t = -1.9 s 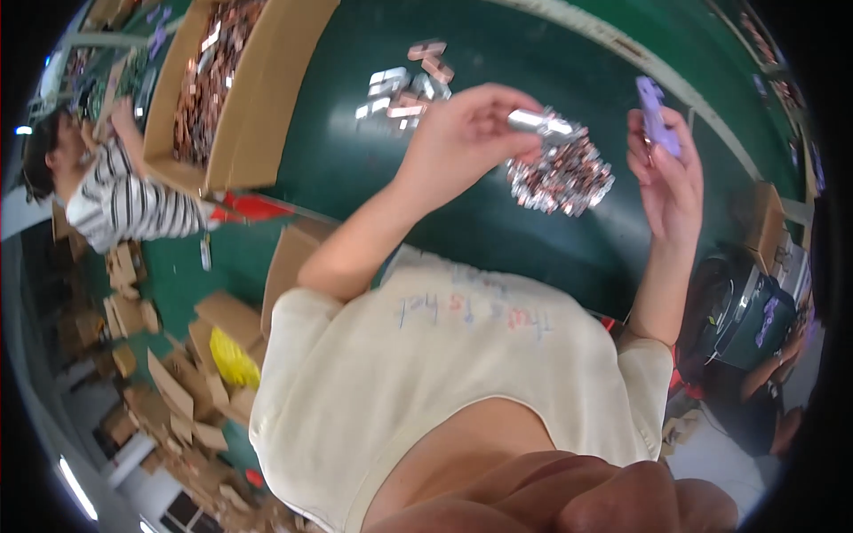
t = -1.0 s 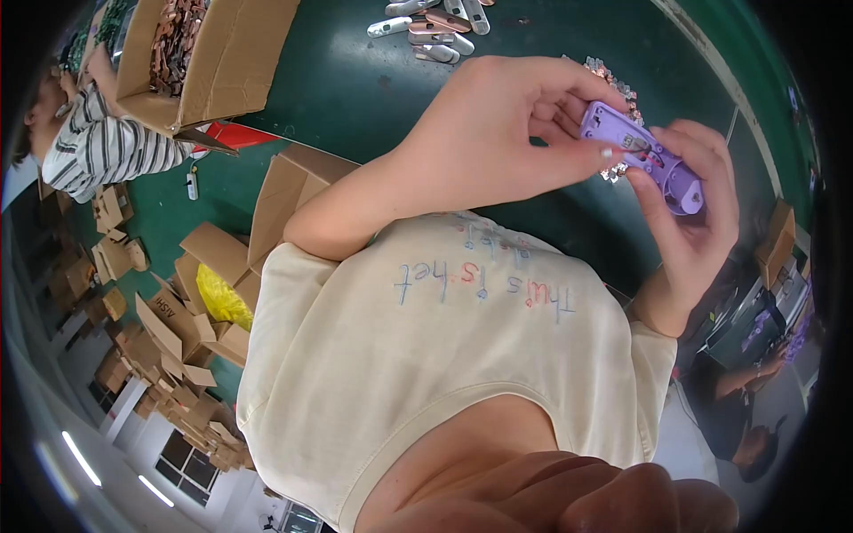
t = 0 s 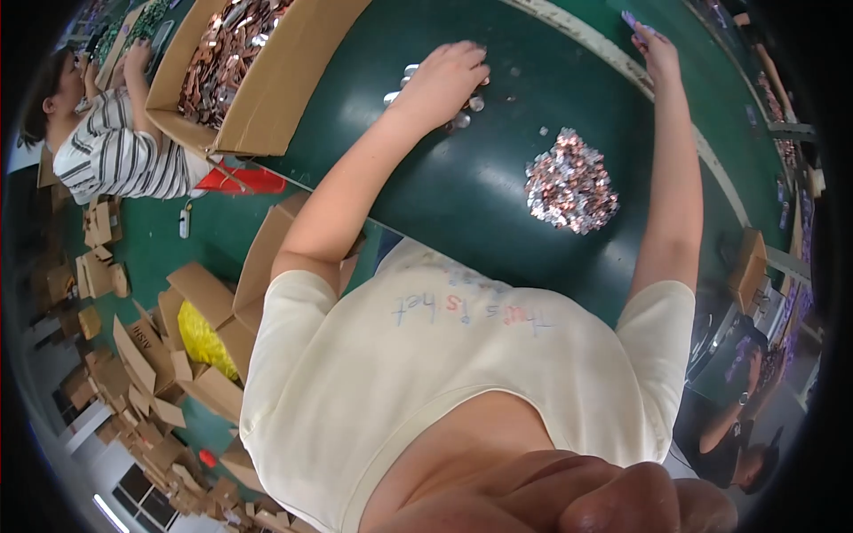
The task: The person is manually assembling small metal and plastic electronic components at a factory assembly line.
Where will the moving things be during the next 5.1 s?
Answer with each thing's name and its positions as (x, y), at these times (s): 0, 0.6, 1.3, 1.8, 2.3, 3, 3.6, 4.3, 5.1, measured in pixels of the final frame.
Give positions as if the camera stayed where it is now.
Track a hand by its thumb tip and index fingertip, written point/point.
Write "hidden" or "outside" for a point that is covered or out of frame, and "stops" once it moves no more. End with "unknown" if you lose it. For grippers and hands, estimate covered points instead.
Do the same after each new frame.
purple plastic housing: (634, 27) outside stops
silver oval cover plate: hidden (506, 85) (526, 114) (550, 141) (559, 150) (544, 116) (528, 106) stops
left hand: (470, 82)/(485, 70) (492, 84)/(497, 76) (514, 111)/(519, 95) (534, 150)/(546, 124) (550, 163)/(561, 135) (538, 121)/(544, 106) (524, 114)/(523, 98) stops
right hand: (635, 22)/(636, 25) (542, 124)/(545, 116) (576, 149)/(565, 128) (583, 163)/(582, 146) (581, 157)/(575, 134) (632, 102)/(631, 98) (626, 101)/(628, 97) (626, 101)/(627, 98) (700, 43)/(720, 62)

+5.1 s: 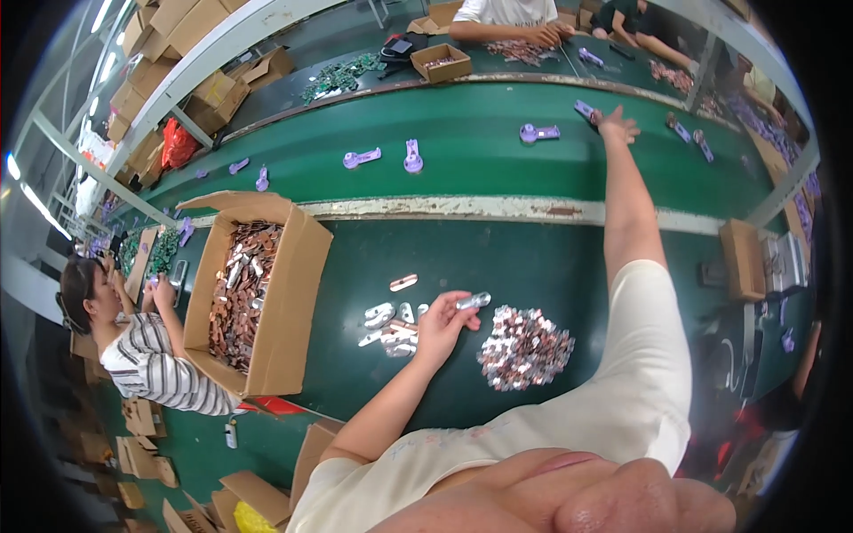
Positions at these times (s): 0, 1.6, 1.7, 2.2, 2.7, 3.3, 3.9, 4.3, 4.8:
purple plastic housing: (588, 113) (511, 358) (490, 364) (479, 373) (466, 366) (481, 176) stops
silver oval cover plate: (473, 301) (483, 349) hidden hidden hidden hidden hidden hidden hidden
silver oval cover plate: hidden hidden hidden hidden hidden hidden (445, 333) (474, 349) (483, 360)
small metallic button: hidden hidden hidden hidden hidden hidden hidden (511, 353) (494, 358)
left hand: (471, 310)/(469, 296) (481, 366)/(488, 336) (479, 372)/(486, 340) (484, 366)/(485, 348) (481, 359)/(473, 347) (404, 275)/(407, 255) (435, 335)/(441, 318) (463, 357)/(467, 336) (474, 372)/(477, 347)
right hand: (595, 110)/(618, 108) (525, 361)/(537, 323) (512, 364)/(521, 329) (506, 363)/(517, 336) (499, 360)/(508, 336) (515, 214)/(513, 207) (506, 320)/(498, 305) (514, 359)/(505, 335) (513, 374)/(502, 360)

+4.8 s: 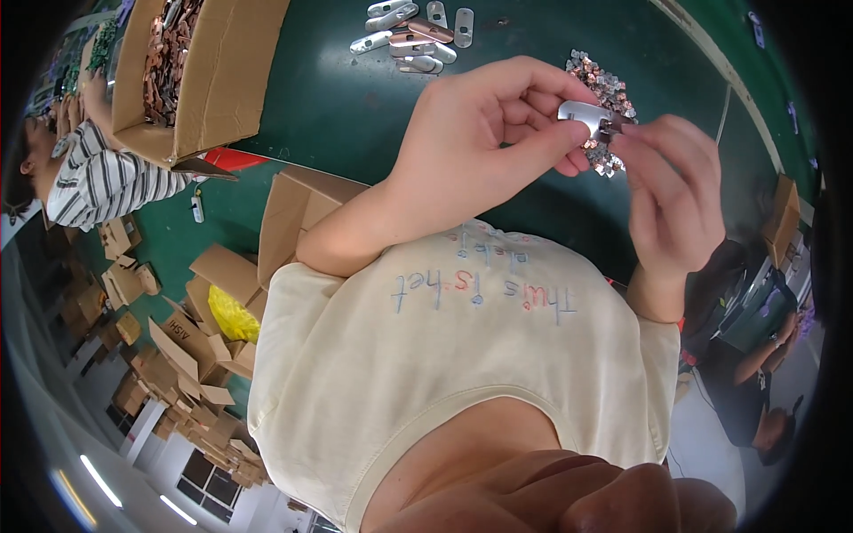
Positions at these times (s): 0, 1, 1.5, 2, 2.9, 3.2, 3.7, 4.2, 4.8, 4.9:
purple plastic housing: hidden hidden hidden hidden (707, 83) (696, 91) (617, 143) (610, 155) (580, 141) (574, 113)
silver oval cover plate: (594, 121) (572, 94) (545, 63) (536, 57) (558, 76) (571, 89) (566, 114) hidden hidden hidden
left hand: (579, 135)/(591, 96) (559, 108)/(566, 73) (541, 77)/(540, 49) (527, 69)/(527, 46) (549, 87)/(553, 62) (562, 109)/(564, 74) (562, 142)/(588, 103) (575, 158)/(597, 117) (549, 130)/(547, 107) (548, 118)/(536, 92)
right hand: (621, 164)/(634, 139) (602, 143)/(603, 129) (658, 95)/(678, 90) unknown

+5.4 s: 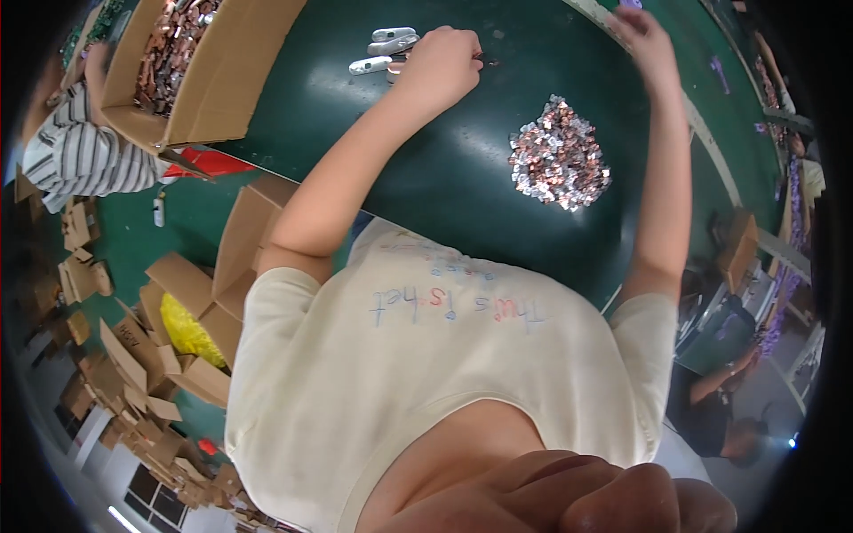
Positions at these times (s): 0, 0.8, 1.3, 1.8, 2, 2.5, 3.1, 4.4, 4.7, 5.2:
purple plastic housing: (630, 5) hidden hidden hidden hidden outside stops
silver oval cover plate: hidden (516, 98) (556, 128) (554, 120) (529, 93) (497, 85) stops
left hand: (473, 65)/(464, 50) (510, 105)/(513, 80) (547, 139)/(554, 109) (542, 141)/(548, 101) (526, 108)/(519, 82) (495, 98)/(489, 76) stops
right hand: (613, 20)/(618, 13) (585, 126)/(578, 102) (572, 139)/(582, 107) (590, 133)/(588, 99) (625, 97)/(627, 87) (619, 102)/(620, 98) (610, 98)/(610, 96) unknown

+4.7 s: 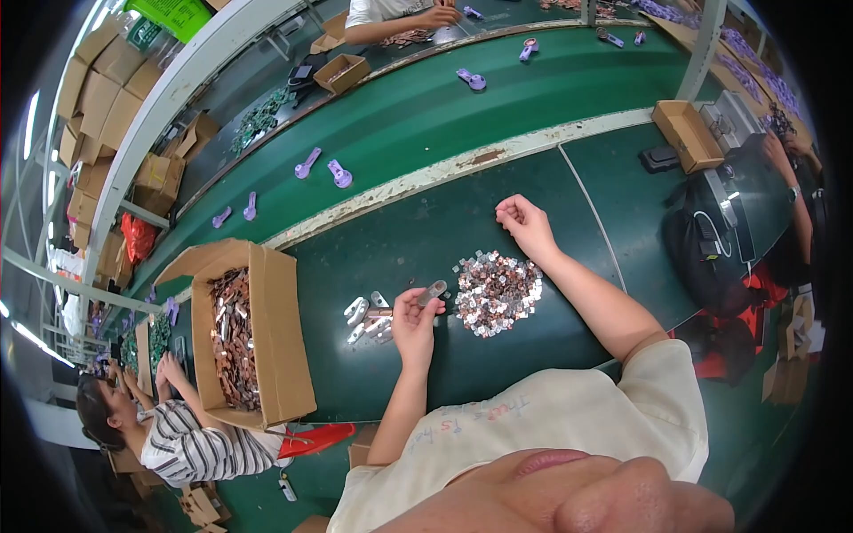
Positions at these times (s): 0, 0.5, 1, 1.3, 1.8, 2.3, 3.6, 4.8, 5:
silver oval cover plate: (429, 294) (431, 293) (432, 291) (433, 292) (435, 292) (432, 290) (446, 277) (438, 283) (437, 286)
right hand: (498, 214)/(500, 211) (499, 214)/(499, 211) (501, 213)/(502, 211) (500, 213)/(501, 211) (502, 213)/(501, 210) (496, 192)/(498, 189) (519, 157)/(515, 151) (518, 157)/(518, 149) (507, 174)/(512, 167)

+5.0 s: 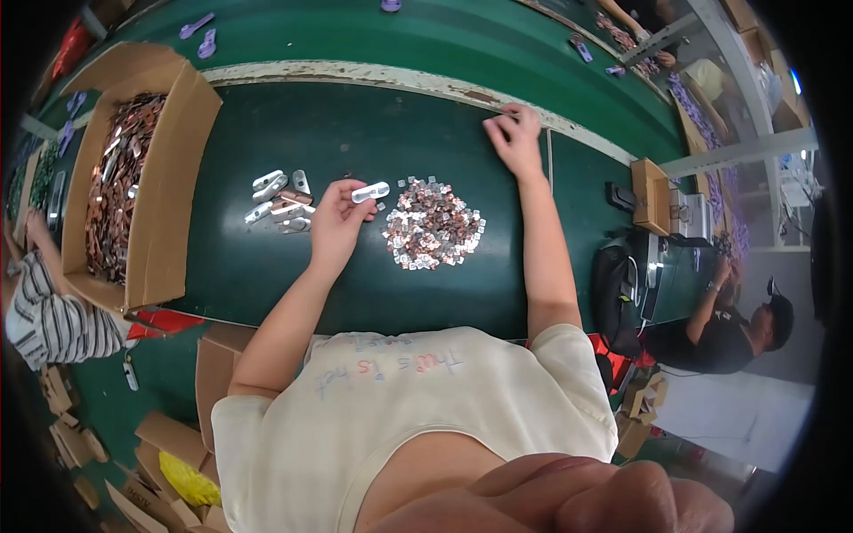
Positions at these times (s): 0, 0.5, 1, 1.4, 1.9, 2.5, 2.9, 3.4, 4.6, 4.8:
purple plastic housing: hidden hidden hidden hidden (541, 30) (541, 30) (541, 30) (541, 30) (486, 141) (486, 145)
right hand: (490, 123)/(497, 120) (485, 125)/(492, 122) (493, 126)/(501, 125) (493, 123)/(504, 129) (490, 122)/(506, 129) (488, 122)/(503, 122) (492, 119)/(506, 120) (497, 112)/(506, 112) (476, 164)/(471, 137) (500, 162)/(502, 124)

